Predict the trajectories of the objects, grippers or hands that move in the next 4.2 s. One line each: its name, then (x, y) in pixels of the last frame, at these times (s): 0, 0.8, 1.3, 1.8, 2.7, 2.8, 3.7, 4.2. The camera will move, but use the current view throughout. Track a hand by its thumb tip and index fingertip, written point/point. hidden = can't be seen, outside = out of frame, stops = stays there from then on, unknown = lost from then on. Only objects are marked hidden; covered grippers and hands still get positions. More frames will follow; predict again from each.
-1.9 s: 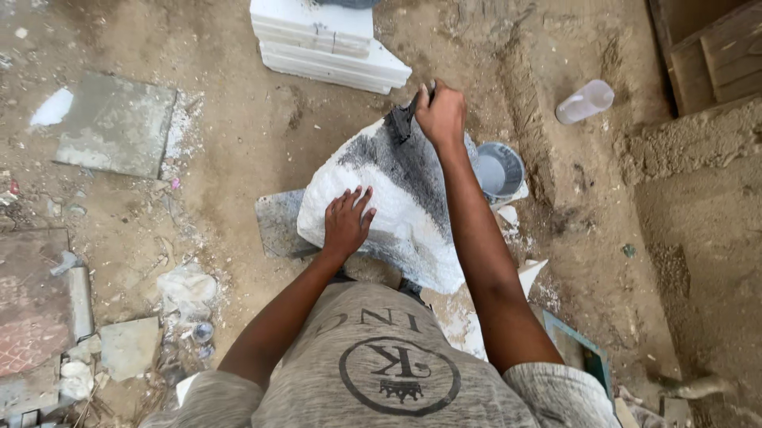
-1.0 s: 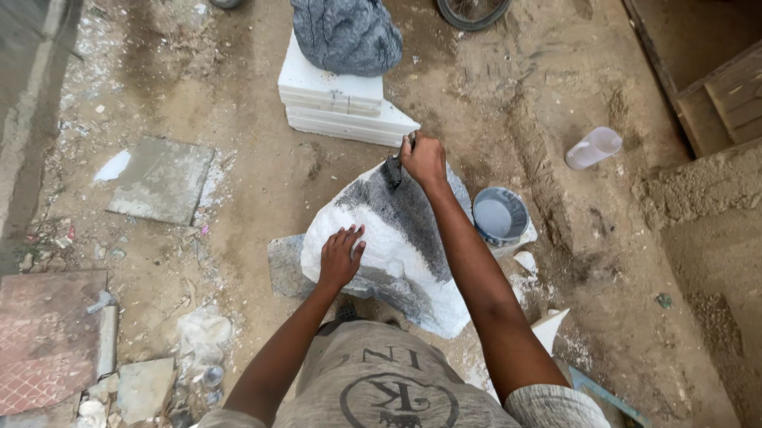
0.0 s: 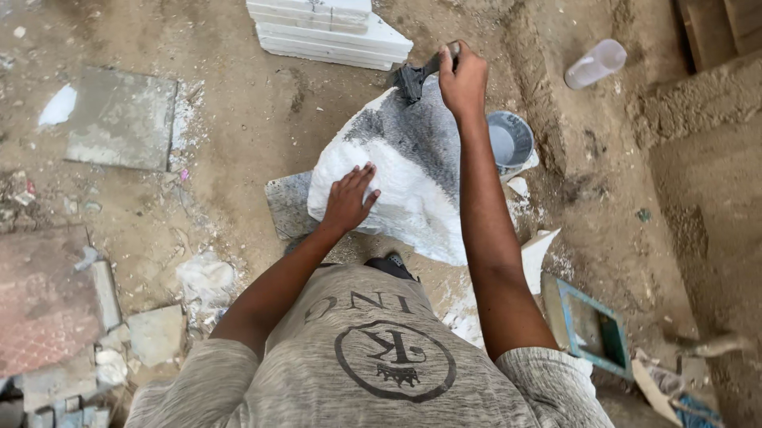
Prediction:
wide paintbrush coated in gray paint: (420, 75) (378, 89) (372, 107) (362, 111) (375, 61) (382, 72) (496, 270) (541, 349)
carved white foam rock, partly painted gray: (395, 172) (389, 167) (386, 165) (389, 164) (383, 161) (385, 162) (410, 164) (412, 170)
left hand: (380, 190)/(376, 164) (381, 205)/(384, 170) (381, 208)/(384, 173) (382, 208)/(385, 175) (377, 208)/(379, 173) (378, 207)/(379, 173) (370, 187)/(370, 171) (366, 186)/(365, 173)
right hand: (439, 43)/(444, 50) (381, 32)/(391, 41) (363, 68)/(371, 78) (335, 69)/(351, 81) (355, 20)/(369, 34) (362, 20)/(374, 36) unknown

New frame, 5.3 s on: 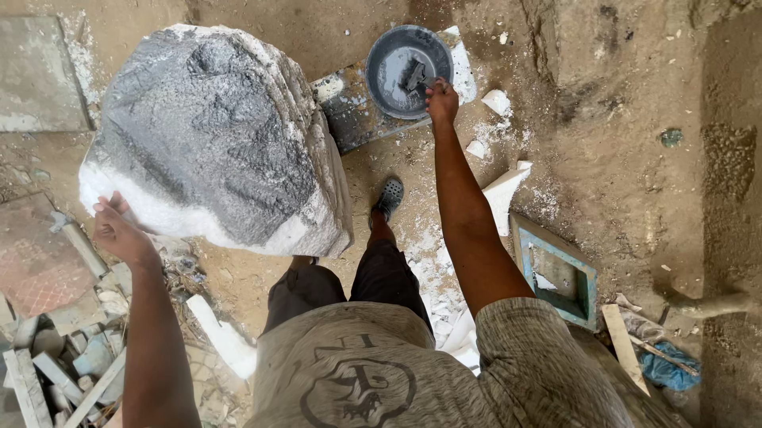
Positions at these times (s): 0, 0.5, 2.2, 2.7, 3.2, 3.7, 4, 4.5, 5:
wide paintbrush coated in gray paint: (419, 80) (440, 72) (190, 29) (108, 74) (175, 54) (244, 32) (212, 116) (215, 153) (212, 168)
carved white foam rock, partly painted gray: (220, 143) (210, 147) (205, 163) (205, 170) (209, 160) (221, 162) (224, 162) (215, 159) (214, 165)
left hand: (91, 200)/(120, 190) (104, 190)/(105, 175) (134, 182)/(157, 174) (94, 198)/(106, 181) (102, 191)/(115, 175) (137, 186)/(123, 173) (140, 185)/(124, 173) (133, 191)/(122, 174) (126, 195)/(122, 175)
right hand: (437, 62)/(432, 60) (496, 80)/(477, 79) (199, 9)/(201, 11) (90, 38)/(86, 30) unknown

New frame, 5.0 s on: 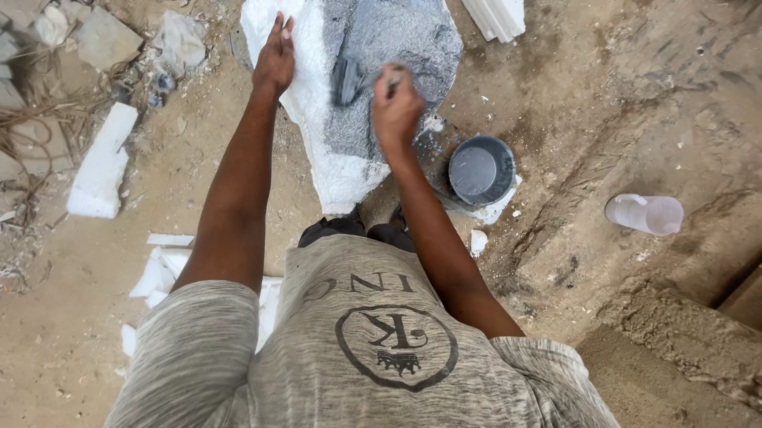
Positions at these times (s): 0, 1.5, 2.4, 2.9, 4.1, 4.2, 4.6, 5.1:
wide paintbrush coated in gray paint: (361, 82) (333, 77) (335, 82) (335, 79) (338, 82) (337, 76) (332, 88) (332, 76)
left hand: (287, 22)/(293, 8) (294, 9)/(297, 8) stops
right hand: (393, 72)/(393, 68) (357, 65)/(343, 59) (365, 76)/(351, 67) (361, 76)/(348, 68) (364, 67)/(353, 62) (362, 68)/(350, 63) (357, 67)/(343, 63) (350, 62)/(339, 53)

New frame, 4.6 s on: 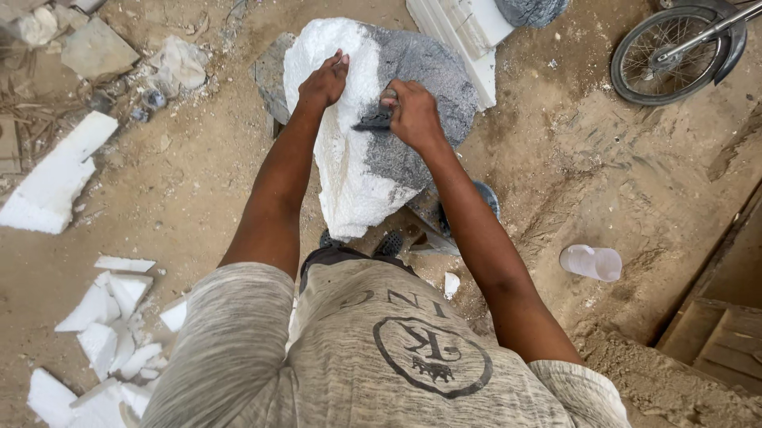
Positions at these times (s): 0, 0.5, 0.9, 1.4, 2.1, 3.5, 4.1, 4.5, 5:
wide paintbrush coated in gray paint: (377, 119) (380, 109) (375, 111) (465, 122) (442, 216) (389, 155) (374, 138) (389, 161) (380, 134)
carved white foam rock, partly painted gray: (374, 117) (374, 116) (374, 114) (373, 120) (380, 123) (374, 105) (375, 109) (374, 107) (369, 102)
left hand: (350, 54)/(343, 52) (349, 56)/(344, 56) (350, 54)/(346, 57) (351, 60)/(350, 55) (362, 74)/(356, 56) (341, 99)/(358, 85) stops
right hand: (403, 105)/(392, 99) (398, 100)/(391, 91) (396, 98)/(389, 87) (518, 141)/(507, 135) (477, 253)/(471, 240) (404, 165)/(405, 168) (373, 157)/(380, 159) (397, 174)/(400, 176) (398, 133)/(402, 141)

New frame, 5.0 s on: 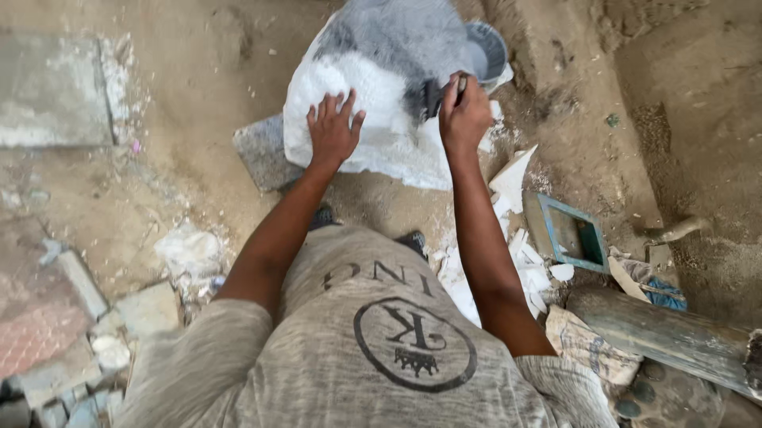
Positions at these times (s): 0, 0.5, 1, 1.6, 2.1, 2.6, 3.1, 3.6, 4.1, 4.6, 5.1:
wide paintbrush coated in gray paint: (436, 95) (440, 104) (440, 107) (440, 112) (435, 102) (434, 106) (435, 95) (433, 92) (434, 107) (435, 114) (421, 110)
right hand: (451, 79)/(454, 79) (465, 88)/(466, 86) (459, 91)/(462, 91) (459, 96)/(458, 96) (451, 92)/(449, 88) (440, 82)/(443, 78) (440, 76)/(442, 71) (443, 75)/(441, 68) (453, 94)/(448, 87) (449, 96)/(448, 91) (429, 112)/(429, 104)

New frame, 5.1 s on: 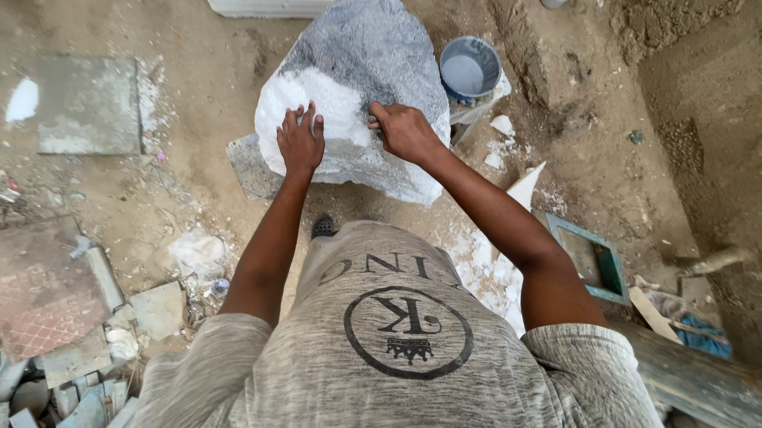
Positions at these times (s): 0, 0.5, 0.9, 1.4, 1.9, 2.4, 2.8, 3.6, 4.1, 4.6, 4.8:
wide paintbrush coated in gray paint: (373, 119) (477, 121) (488, 152) (497, 85) (465, 48) (447, 55) (451, 50) (448, 60) (462, 47) (450, 44) (444, 42)
left hand: (321, 115)/(312, 100) (318, 111)/(307, 99) (318, 113)/(303, 101) (308, 111)/(294, 106) (299, 103)/(287, 111) (296, 95)/(286, 100) (296, 96)/(288, 103) (296, 97)/(284, 106) (297, 96)/(283, 105) (302, 94)/(288, 98) (303, 94)/(288, 96)
right hand: (382, 121)/(380, 113) (523, 117)/(511, 112) (536, 171)/(522, 163) (552, 86)/(537, 81) (497, 28)/(486, 28) (480, 22)/(470, 27) (482, 31)/(473, 36) (478, 30)/(469, 32) (475, 26)/(473, 23) (459, 28)/(453, 18) (456, 28)/(445, 20)

